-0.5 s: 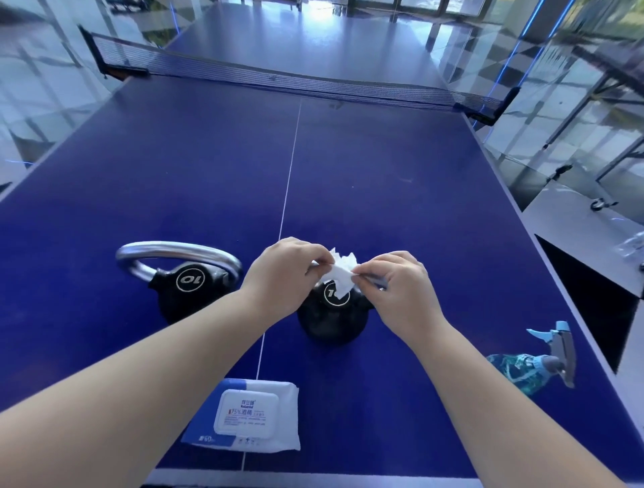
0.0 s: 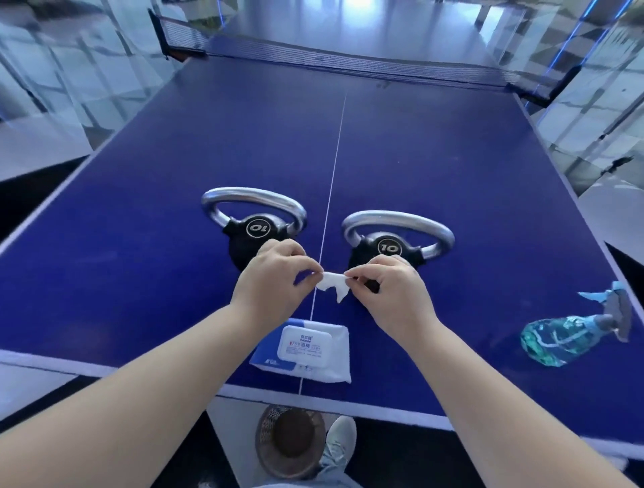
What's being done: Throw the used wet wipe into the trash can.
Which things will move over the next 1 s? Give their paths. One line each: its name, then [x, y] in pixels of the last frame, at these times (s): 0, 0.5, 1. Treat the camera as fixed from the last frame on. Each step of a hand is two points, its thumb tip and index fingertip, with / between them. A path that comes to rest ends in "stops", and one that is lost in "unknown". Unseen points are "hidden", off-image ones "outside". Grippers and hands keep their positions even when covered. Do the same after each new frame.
crumpled white wet wipe: [334, 284] [258, 453] [277, 462]
left hand: [320, 273]/[321, 270] [246, 437]/[253, 435] [261, 473]/[271, 454]
right hand: [349, 277]/[345, 275] [273, 452]/[271, 449] [294, 467]/[287, 451]

